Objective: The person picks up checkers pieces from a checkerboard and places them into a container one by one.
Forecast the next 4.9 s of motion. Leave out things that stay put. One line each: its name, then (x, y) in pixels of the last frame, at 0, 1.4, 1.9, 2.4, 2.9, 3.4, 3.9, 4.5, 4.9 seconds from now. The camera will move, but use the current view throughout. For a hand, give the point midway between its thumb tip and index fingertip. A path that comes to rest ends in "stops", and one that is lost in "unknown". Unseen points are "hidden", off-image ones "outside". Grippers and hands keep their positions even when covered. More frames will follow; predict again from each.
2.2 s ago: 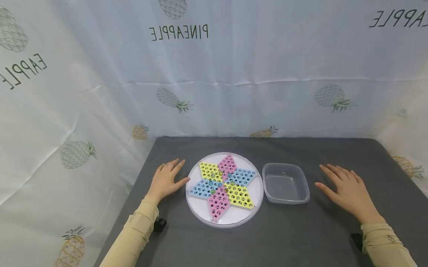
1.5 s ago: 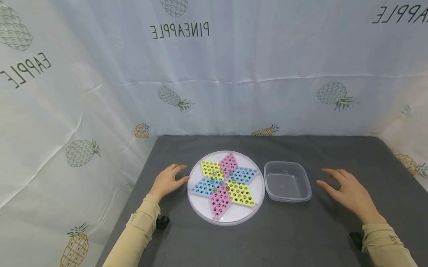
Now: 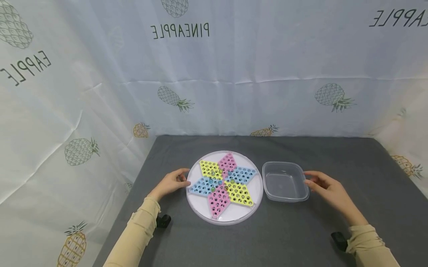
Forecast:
right hand: (308, 180) (278, 179) (269, 178) (258, 179) (247, 178) (238, 179) (233, 180) stops

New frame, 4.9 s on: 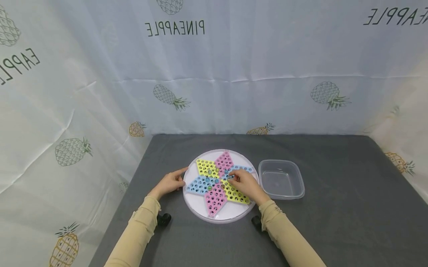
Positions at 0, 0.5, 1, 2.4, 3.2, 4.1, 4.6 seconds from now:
yellow-green glass marble: (228, 179) (229, 179) (228, 178) (246, 169) (257, 171) (262, 182) (262, 182)
right hand: (228, 180) (227, 182) (227, 181) (250, 171) (266, 170) stops

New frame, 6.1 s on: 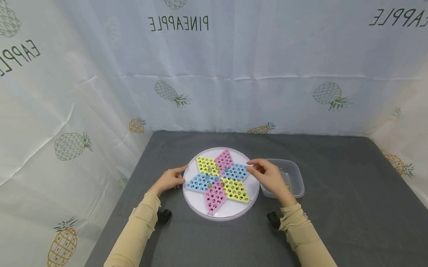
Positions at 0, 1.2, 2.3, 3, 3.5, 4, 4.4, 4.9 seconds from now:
red glass marble: (223, 183) (223, 183) (223, 183) (224, 182) (229, 181) (239, 178) (245, 176) (255, 175)
right hand: (248, 168) (221, 185) (222, 188) (224, 186) (228, 184) (238, 182) (245, 180) (255, 177)

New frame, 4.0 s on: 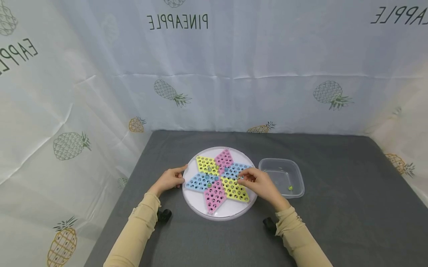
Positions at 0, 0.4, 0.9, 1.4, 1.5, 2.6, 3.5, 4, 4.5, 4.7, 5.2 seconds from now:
red glass marble: (239, 178) (245, 176) (255, 174) (265, 173) (265, 172) (263, 181) stops
right hand: (238, 182) (245, 180) (255, 176) (265, 174) (266, 174) (267, 173) (264, 167) (253, 163) (244, 161) (239, 159) (232, 160)

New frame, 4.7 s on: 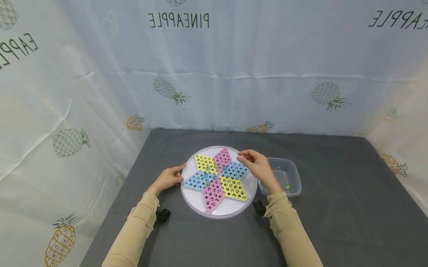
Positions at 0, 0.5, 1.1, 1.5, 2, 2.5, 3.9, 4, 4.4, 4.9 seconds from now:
right hand: (239, 158) (231, 159) (224, 163) (222, 166) (222, 167) (223, 168) (224, 169) (224, 168) (223, 165) (221, 163)

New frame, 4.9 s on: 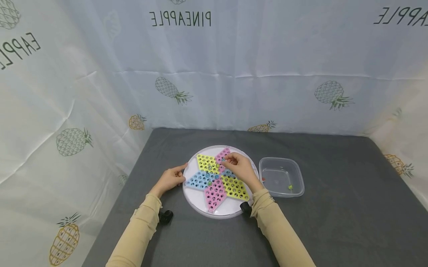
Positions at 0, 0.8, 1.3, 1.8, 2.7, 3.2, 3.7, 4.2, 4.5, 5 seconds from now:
blue glass marble: (224, 161) (234, 162) (244, 164) (260, 164) (268, 165) (263, 170) stops
right hand: (223, 163) (235, 164) (246, 166) (261, 167) (270, 166) (269, 164) (269, 164) (269, 162) (268, 161) (262, 160)

